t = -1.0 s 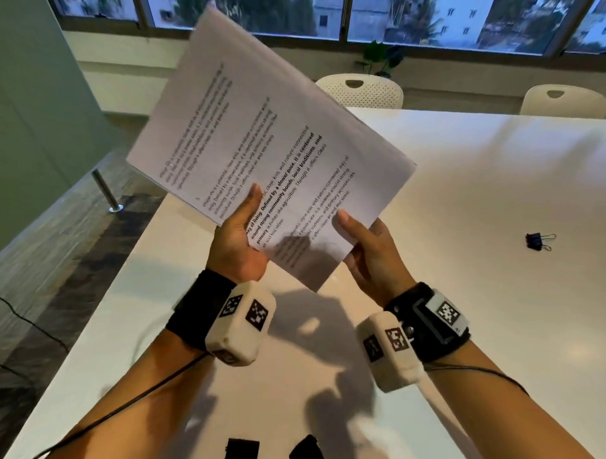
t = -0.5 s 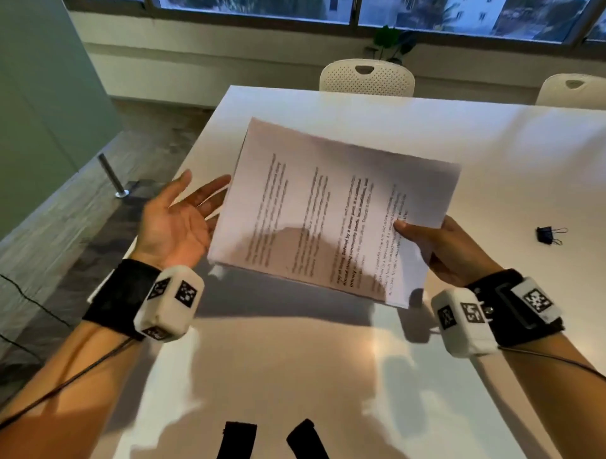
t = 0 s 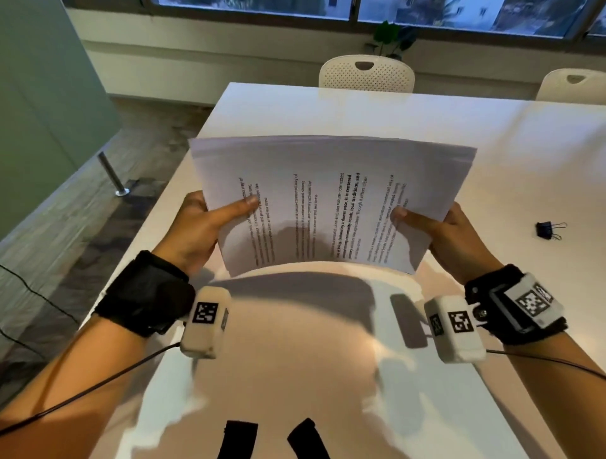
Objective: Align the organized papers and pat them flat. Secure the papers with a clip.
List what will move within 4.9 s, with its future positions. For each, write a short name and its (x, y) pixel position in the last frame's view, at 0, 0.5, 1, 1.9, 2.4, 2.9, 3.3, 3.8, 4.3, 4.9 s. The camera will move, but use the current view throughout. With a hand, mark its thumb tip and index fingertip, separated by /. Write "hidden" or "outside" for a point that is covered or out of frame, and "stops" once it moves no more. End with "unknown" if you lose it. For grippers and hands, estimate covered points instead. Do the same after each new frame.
stack of printed papers: (329, 206) (327, 226) (326, 233) (329, 211) (321, 236) (366, 279) (354, 277) (329, 302) (316, 308) (329, 311)
black binder clip: (546, 230) (546, 230) (546, 230) (546, 230) (546, 230) (546, 230) (540, 225) (353, 290) (335, 313) (327, 282)
left hand: (254, 201)/(255, 187) (272, 229)/(260, 205) (277, 255)/(261, 224) (273, 199)/(282, 198) (296, 224)/(293, 207) (355, 246)/(342, 230) (342, 252)/(331, 235) (317, 270)/(312, 255) (288, 261)/(294, 252) (272, 233)/(272, 239)
right hand: (396, 213)/(391, 199) (384, 242)/(382, 217) (373, 263)/(369, 230) (381, 256)/(363, 250) (451, 253)/(449, 247) (544, 224)/(580, 227) (550, 220)/(549, 228) (356, 283)/(356, 284) (327, 301)/(331, 306) (339, 286)/(335, 275)

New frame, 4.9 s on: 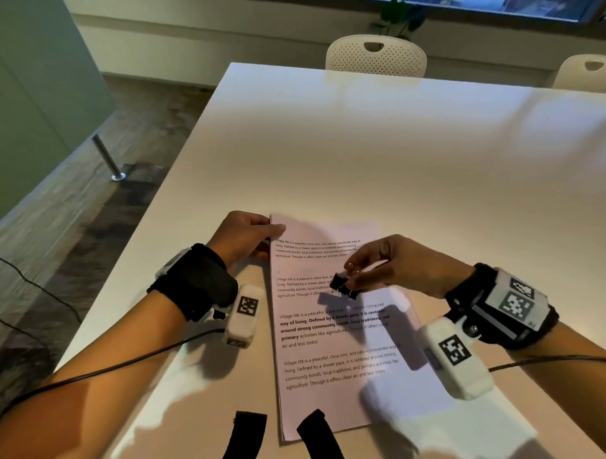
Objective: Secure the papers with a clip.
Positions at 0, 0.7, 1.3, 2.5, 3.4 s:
stack of printed papers: (341, 312) (339, 309) (342, 306) (324, 290) (263, 245)
black binder clip: (345, 286) (324, 246) (303, 201) (276, 196) (223, 169)
left hand: (282, 229)/(281, 235) (277, 229)/(277, 235) (280, 224)/(277, 225) (252, 210)/(249, 195) (228, 265)/(224, 241)
right hand: (354, 288)/(349, 275) (332, 241)/(330, 235) (314, 198)/(316, 186) (355, 216)/(364, 200) (319, 221)/(311, 213)

